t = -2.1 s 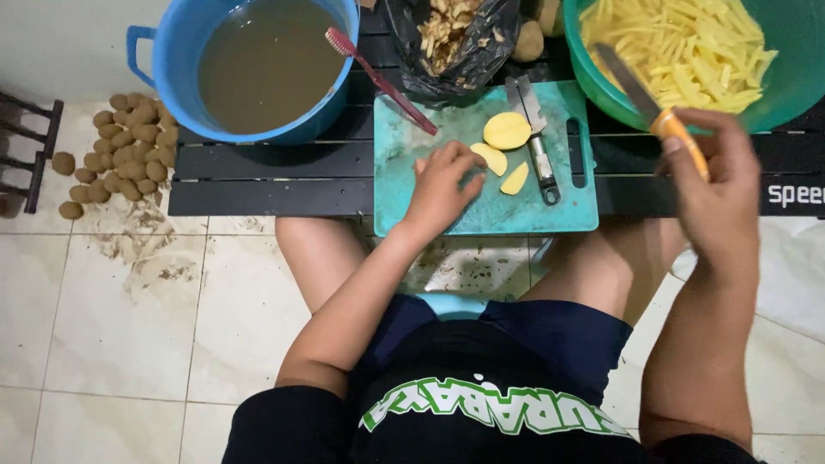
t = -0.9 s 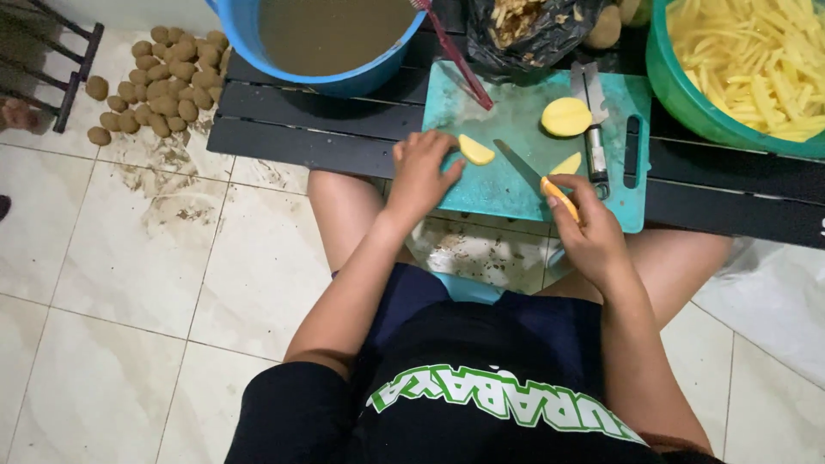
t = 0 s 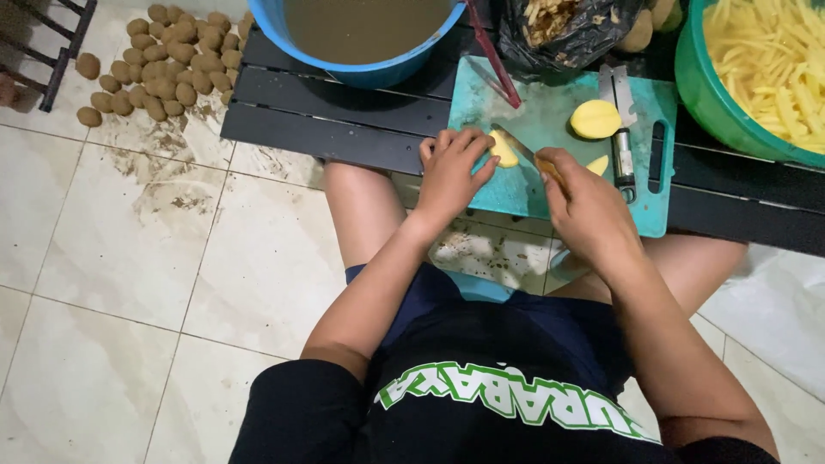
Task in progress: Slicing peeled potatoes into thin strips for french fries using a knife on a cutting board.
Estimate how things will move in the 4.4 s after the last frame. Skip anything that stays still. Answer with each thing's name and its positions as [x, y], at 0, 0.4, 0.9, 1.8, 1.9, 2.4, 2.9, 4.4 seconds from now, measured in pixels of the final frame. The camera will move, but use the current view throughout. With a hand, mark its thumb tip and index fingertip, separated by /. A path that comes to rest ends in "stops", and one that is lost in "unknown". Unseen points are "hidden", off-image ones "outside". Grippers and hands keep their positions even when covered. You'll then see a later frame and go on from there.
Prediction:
orange-handled knife: [535, 161] [531, 159] [529, 157] [524, 157] [524, 157] [555, 199] [540, 161] [545, 188]
right hand: [546, 179]/[539, 156] [540, 183]/[533, 163] [545, 183]/[538, 164] [536, 179]/[528, 163] [537, 180]/[529, 159] [573, 229]/[568, 203] [556, 181]/[547, 160] [562, 210]/[555, 203]

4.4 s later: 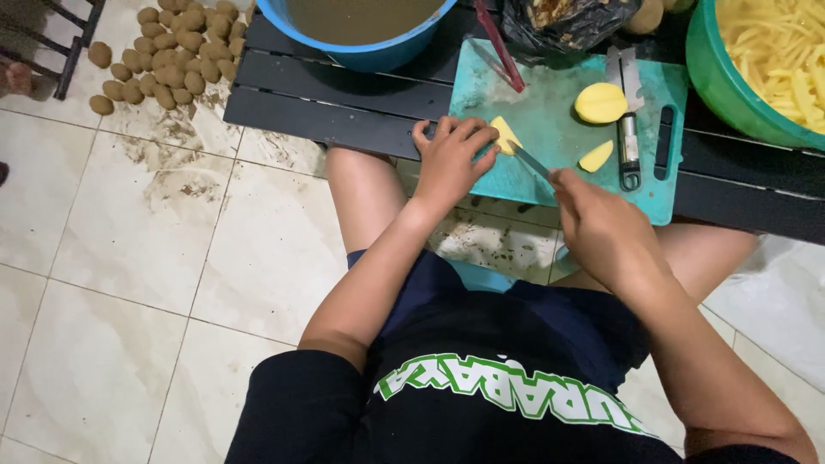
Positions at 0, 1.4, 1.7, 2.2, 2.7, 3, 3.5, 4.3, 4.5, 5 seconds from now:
orange-handled knife: [545, 174] [539, 170] [553, 186] [563, 173] [565, 176] [619, 172] [765, 185] [759, 204] [767, 204] [769, 203]
larger peeled potato slice: [505, 135] [507, 136] [506, 135] [505, 136] [519, 130] [571, 116] outside hidden hidden hidden
left hand: [497, 145]/[496, 137] [500, 145]/[499, 141] [500, 141]/[493, 140] [490, 142]/[489, 140] [489, 124]/[494, 117] [595, 110]/[568, 126] outside [798, 92]/[795, 50] [711, 82]/[749, 39] outside
right hand: [562, 197]/[556, 190] [549, 195]/[549, 178] [574, 218]/[569, 197] [588, 186]/[582, 166] [586, 184]/[578, 168] [645, 188]/[639, 165] [796, 215]/[782, 194] [786, 228]/[774, 212] [792, 229]/[780, 211] [796, 229]/[782, 209]

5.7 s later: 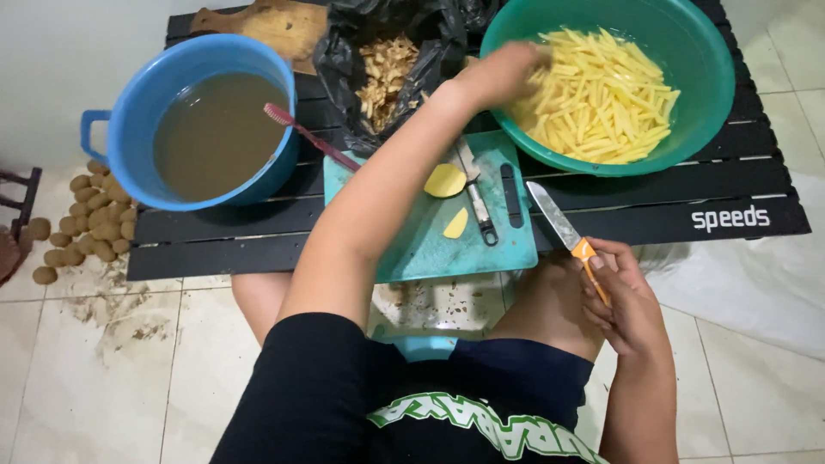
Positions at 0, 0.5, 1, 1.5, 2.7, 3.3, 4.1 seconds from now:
orange-handled knife: [575, 242] [548, 245] [509, 257] [420, 272] [381, 248] [415, 274] [374, 250]
smaller peeled potato slice: [456, 224] [456, 224] [440, 217] [373, 237] stops
left hand: [524, 92]/[535, 76] [463, 198]/[462, 173] [428, 223]/[429, 216] [361, 219]/[360, 211] [368, 244]/[360, 231] stops
right hand: [597, 264]/[588, 244] [570, 264]/[565, 248] [527, 277]/[527, 258] [437, 290]/[436, 263] [390, 265]/[391, 253] [429, 291]/[425, 272] [382, 271]/[384, 257]

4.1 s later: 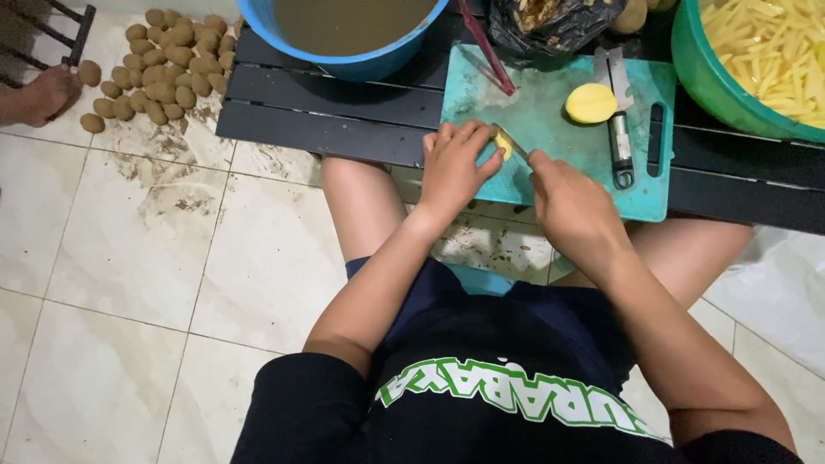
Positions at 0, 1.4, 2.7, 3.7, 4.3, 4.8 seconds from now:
orange-handled knife: [527, 157] [526, 165] [535, 192] [561, 204] [525, 170] [520, 165]
left hand: [504, 151]/[496, 136] [500, 152]/[494, 141] [492, 142]/[488, 140] [492, 165]/[489, 150] [495, 157]/[491, 152] [494, 157]/[490, 152]
right hand: [535, 181]/[530, 168] [538, 194]/[535, 176] [546, 211]/[546, 195] [580, 223]/[578, 199] [537, 196]/[531, 168] [536, 195]/[526, 173]

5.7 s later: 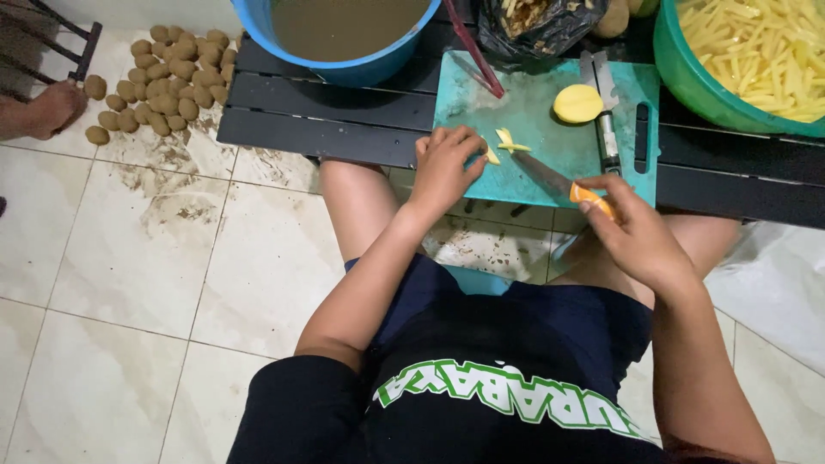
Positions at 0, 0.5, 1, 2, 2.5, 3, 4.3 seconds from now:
orange-handled knife: [566, 187] [601, 170] [604, 190] [620, 192] [624, 198] [611, 198] [667, 192]
smaller peeled potato slice: [491, 153] [515, 146] [521, 151] hidden hidden hidden hidden
left hand: [483, 160]/[482, 148] [509, 167]/[518, 130] [518, 159]/[502, 147] unknown
right hand: [590, 209]/[583, 185] [615, 197]/[617, 170] [623, 214]/[621, 190] [639, 218]/[637, 196] [640, 222]/[634, 203] [629, 220]/[624, 201] [680, 217]/[681, 197]

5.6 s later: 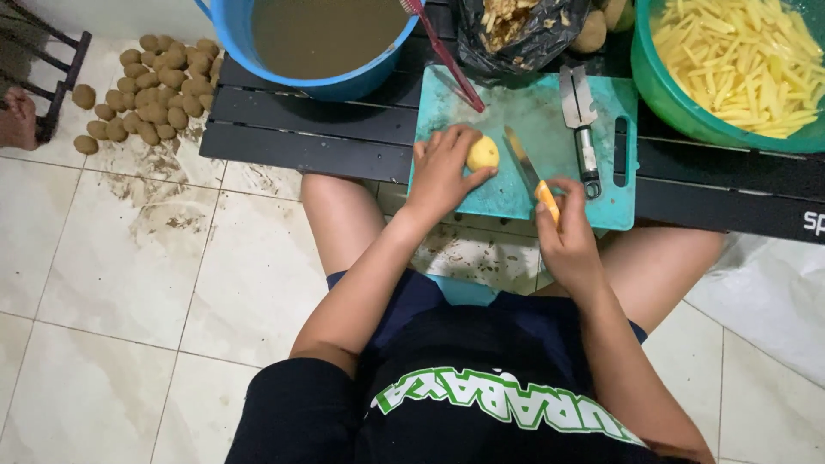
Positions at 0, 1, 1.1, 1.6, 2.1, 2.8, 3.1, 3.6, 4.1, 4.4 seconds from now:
orange-handled knife: [535, 180] [510, 173] [508, 171] [517, 188] [533, 173] [511, 167] [507, 170] [501, 177] [519, 199] [529, 184]
right hand: [540, 208]/[545, 183] [514, 196]/[525, 197] [514, 198]/[525, 196] [519, 211]/[533, 202] [527, 198]/[537, 215] [513, 192]/[522, 199] [512, 196]/[522, 200] [506, 202]/[518, 203] [519, 219]/[523, 228] [528, 203]/[531, 221]

